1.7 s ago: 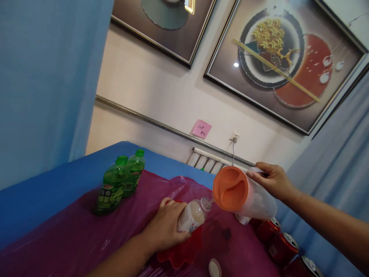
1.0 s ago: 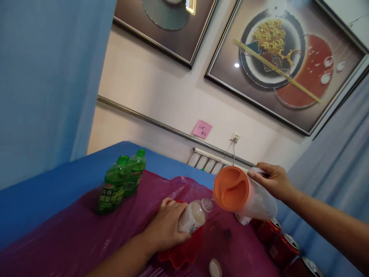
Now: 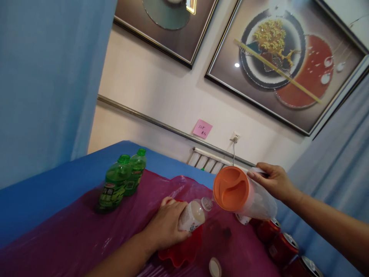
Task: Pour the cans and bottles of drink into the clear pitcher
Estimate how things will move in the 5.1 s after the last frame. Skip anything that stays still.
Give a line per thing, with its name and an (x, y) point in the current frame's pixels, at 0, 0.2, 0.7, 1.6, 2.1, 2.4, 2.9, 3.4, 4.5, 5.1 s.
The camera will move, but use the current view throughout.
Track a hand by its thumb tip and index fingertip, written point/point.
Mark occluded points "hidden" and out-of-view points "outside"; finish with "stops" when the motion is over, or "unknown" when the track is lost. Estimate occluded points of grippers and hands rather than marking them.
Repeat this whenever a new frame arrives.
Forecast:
clear pitcher with orange lid: (244, 195) (244, 195) (244, 195) (244, 195) (242, 195) (242, 197) (241, 197) (241, 197) (230, 207) (234, 205)
clear bottle with white patterned label: (194, 215) (194, 215) (194, 216) (195, 217) (194, 217) (194, 217) (194, 217) (194, 217) (189, 204) (189, 205)
left hand: (188, 235)/(190, 216) (188, 235)/(190, 215) (188, 236)/(190, 215) (188, 236)/(190, 215) (187, 236)/(190, 217) (188, 237)/(190, 216) (189, 236)/(190, 215) (188, 236)/(190, 215) (191, 216)/(189, 196) (191, 215)/(188, 198)
right hand: (246, 173)/(266, 180) (246, 173)/(265, 180) (246, 173)/(265, 180) (247, 174)/(265, 181) (245, 174)/(264, 182) (245, 176)/(264, 183) (244, 176)/(263, 183) (244, 176)/(263, 183) (255, 200)/(251, 214) (226, 264)/(224, 245)

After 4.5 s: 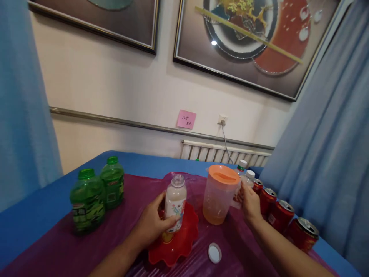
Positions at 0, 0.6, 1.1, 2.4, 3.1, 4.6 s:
clear bottle with white patterned label: (175, 204) (175, 204) (178, 208) (186, 214) stops
white bottle cap: (214, 252) (214, 252) (213, 250) (204, 204) (204, 208) (201, 207)
left hand: (177, 216)/(175, 196) (178, 214)/(175, 197) (180, 216)/(176, 195) (178, 232)/(187, 206) (181, 230)/(189, 208) (177, 232)/(188, 208)
right hand: (243, 182)/(242, 196) (224, 250)/(220, 232) (216, 263)/(206, 243) (202, 213)/(202, 198) (200, 226)/(203, 200) (206, 216)/(205, 197)

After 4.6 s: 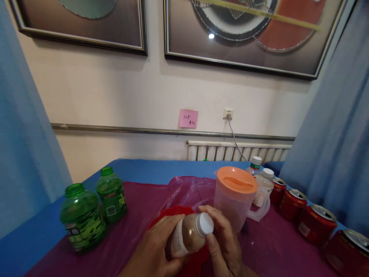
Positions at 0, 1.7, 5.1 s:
clear bottle with white patterned label: (187, 235) (245, 259) (278, 204)
white bottle cap: (205, 224) (274, 242) (284, 185)
green plastic bottle: (82, 219) (82, 219) (132, 210)
left hand: (179, 254)/(191, 223) (181, 247)/(182, 217) (145, 216)/(133, 206)
right hand: (212, 236)/(209, 211) outside/(258, 227) outside/(256, 260)

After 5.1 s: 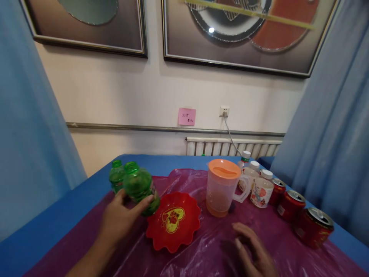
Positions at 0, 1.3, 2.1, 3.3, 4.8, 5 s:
clear pitcher with orange lid: (221, 188) hidden (208, 168) (203, 169) stops
green plastic bottle: (140, 189) (171, 200) (173, 205) (174, 208) stops
left hand: (150, 195)/(140, 189) (176, 208)/(173, 192) (178, 217)/(176, 197) (178, 220)/(176, 201) stops

